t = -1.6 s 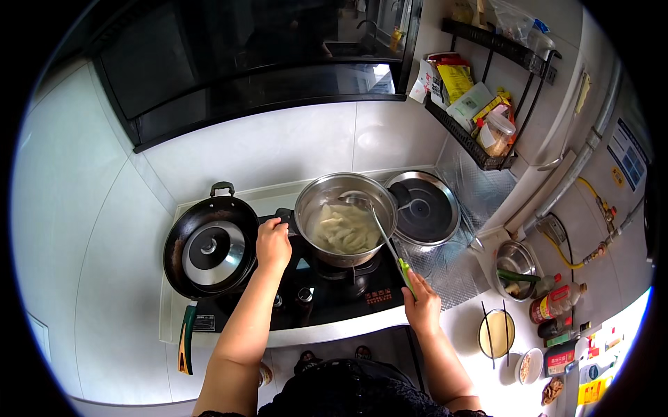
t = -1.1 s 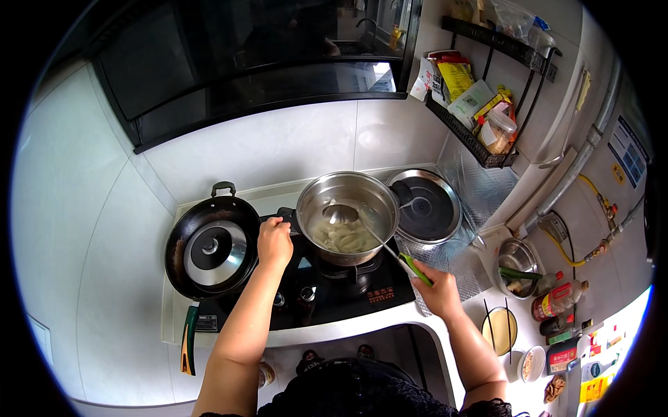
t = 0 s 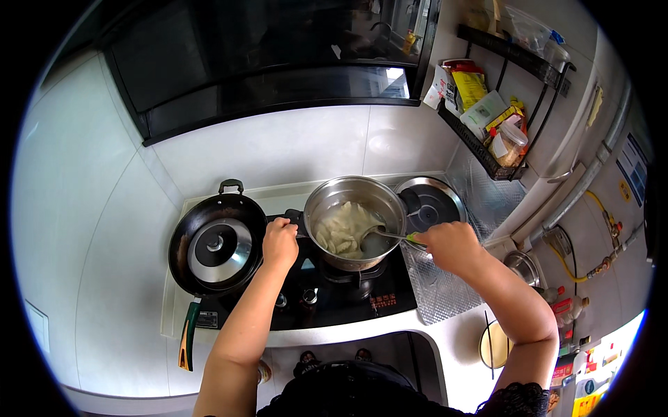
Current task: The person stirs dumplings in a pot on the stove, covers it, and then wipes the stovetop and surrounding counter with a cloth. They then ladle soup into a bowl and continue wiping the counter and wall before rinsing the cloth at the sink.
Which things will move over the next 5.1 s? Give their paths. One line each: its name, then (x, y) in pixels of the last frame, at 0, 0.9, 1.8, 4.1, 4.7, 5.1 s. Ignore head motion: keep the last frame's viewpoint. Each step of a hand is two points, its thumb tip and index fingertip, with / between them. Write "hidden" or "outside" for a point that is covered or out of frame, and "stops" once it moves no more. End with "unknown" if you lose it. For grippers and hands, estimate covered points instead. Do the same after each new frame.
steel ladle with green handle: (397, 238) (388, 231) (380, 247) (380, 220) (411, 225) (414, 245)
right hand: (432, 248)/(419, 241) (441, 239)/(433, 226) (419, 255)/(410, 242) (419, 251)/(415, 237) (442, 279)/(448, 258) (439, 298)/(446, 278)

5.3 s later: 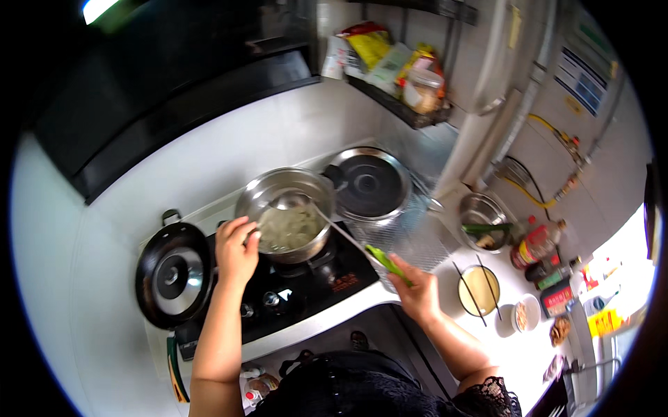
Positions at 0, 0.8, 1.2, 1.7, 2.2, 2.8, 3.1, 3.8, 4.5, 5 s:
steel ladle with green handle: (344, 234) (478, 226) (474, 228) (463, 227) stops
domed steel pot lid with knob: (176, 279) (176, 279) (176, 279) (176, 279) (178, 279) (164, 253) (258, 210) (282, 204) stops
left hand: (256, 233)/(253, 224) (307, 253)/(306, 243) (274, 268)/(272, 258) (266, 278)/(262, 266) (177, 274)/(171, 265) (149, 245)/(147, 233) (245, 194)/(248, 180) (283, 189)/(285, 178) (281, 188)/(282, 177) (281, 190)/(279, 174)
right hand: (388, 276)/(390, 256) (477, 246)/(469, 246) (457, 246)/(471, 241) (440, 247)/(453, 233) (311, 276)/(301, 262) (315, 278)/(308, 263) (327, 263)/(323, 245) unknown

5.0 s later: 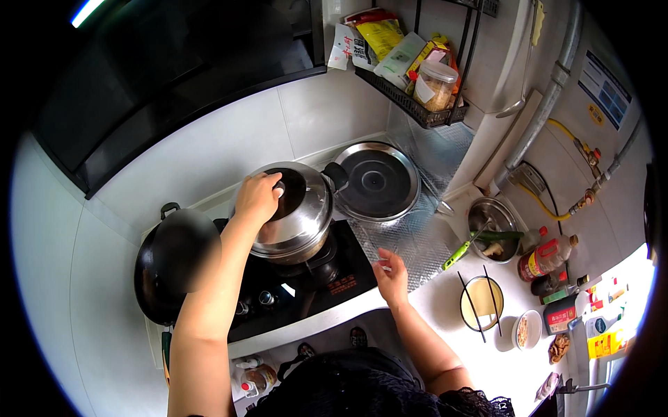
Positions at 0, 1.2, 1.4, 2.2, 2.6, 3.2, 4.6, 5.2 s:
large flat steel lid: (375, 181) (405, 153) (423, 157) (420, 154) (428, 158) (445, 190) (153, 255) (173, 277)
left hand: (280, 190)/(279, 173) (359, 286)/(360, 270) (353, 292)/(354, 276) (343, 304)/(345, 290) (345, 303)/(346, 289) (353, 304)/(356, 289) (120, 308)/(127, 300) (147, 306)/(150, 307)
right hand: (375, 263)/(380, 250) (420, 186)/(426, 193) (438, 182)/(443, 187) (443, 177)/(449, 174) (450, 177)/(455, 170) (483, 209)/(481, 196) (198, 234)/(204, 237) (203, 270)/(209, 279)

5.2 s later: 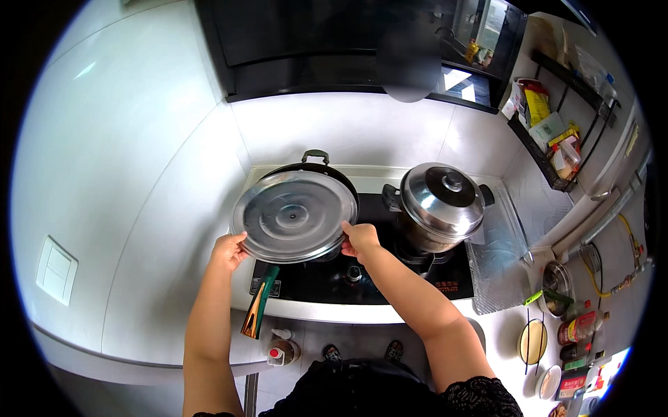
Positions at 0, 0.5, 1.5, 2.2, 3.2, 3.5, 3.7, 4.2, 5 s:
large flat steel lid: (293, 217) (279, 217) (296, 212) stops
square foil burner liner: (477, 234) (477, 234) (479, 208) (483, 210) (486, 218) (486, 218) (485, 218) (490, 216) (501, 279)
left hand: (245, 232)/(246, 235) (242, 233)/(234, 247) (364, 263)/(353, 251) (395, 293)/(389, 283) (400, 300)/(396, 288) (398, 307)/(393, 295) (395, 310)/(391, 298) (393, 317)/(388, 305) (444, 321)/(446, 305)
right hand: (342, 223)/(343, 234) (428, 275)/(430, 282) (477, 241)/(475, 233) (463, 238)/(468, 234) (483, 249)/(488, 241) (475, 254)/(479, 244) (474, 250)/(477, 242) (485, 245)/(486, 242) (504, 308)/(503, 305)

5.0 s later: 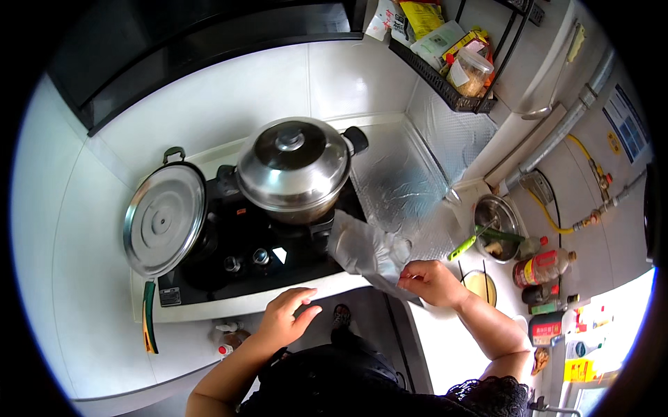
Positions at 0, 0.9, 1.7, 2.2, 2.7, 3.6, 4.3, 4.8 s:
square foil burner liner: (374, 255) (199, 356) (92, 325) (112, 254) (142, 264) (141, 259) (139, 267) hidden
left hand: (318, 310)/(314, 292) (202, 364)/(202, 356) (111, 334)/(110, 331) (126, 272)/(126, 268) (162, 293)/(168, 289) (158, 278)/(163, 278) (213, 333)/(212, 327) (284, 335)/(283, 327)
right hand: (401, 284)/(400, 280) (245, 323)/(244, 322) (215, 330)/(218, 327) (201, 322)/(204, 312) (185, 314)/(189, 305) (201, 328)/(202, 321) (226, 326)/(233, 316) (347, 340)/(344, 336)

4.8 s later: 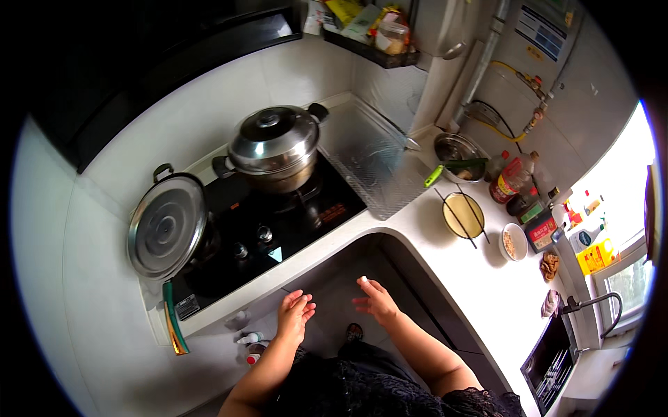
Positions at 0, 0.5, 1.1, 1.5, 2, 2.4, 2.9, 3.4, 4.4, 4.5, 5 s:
pinkish-gray cleaning cloth: (550, 303) (550, 303) (550, 303) (550, 303) (550, 303) (547, 304) (549, 344) (454, 347) (333, 183) (334, 182) (335, 194)
left hand: (304, 297)/(301, 292) (354, 283)/(352, 278) (448, 316)/(445, 313) (481, 350)/(478, 348) (499, 332)/(495, 330) (503, 343)/(499, 341) (493, 356)/(490, 353) (453, 354)/(447, 345) (339, 233)/(332, 230) (335, 236)/(329, 234) (320, 239)/(317, 235)
right hand: (363, 281)/(359, 284) (415, 292)/(410, 292) (492, 361)/(484, 356) (517, 365)/(513, 363) (536, 314)/(549, 306) (535, 313)/(540, 302) (540, 349)/(544, 341) (450, 356)/(455, 344) (328, 185)/(325, 170) (329, 193)/(322, 175) (341, 205)/(332, 188)

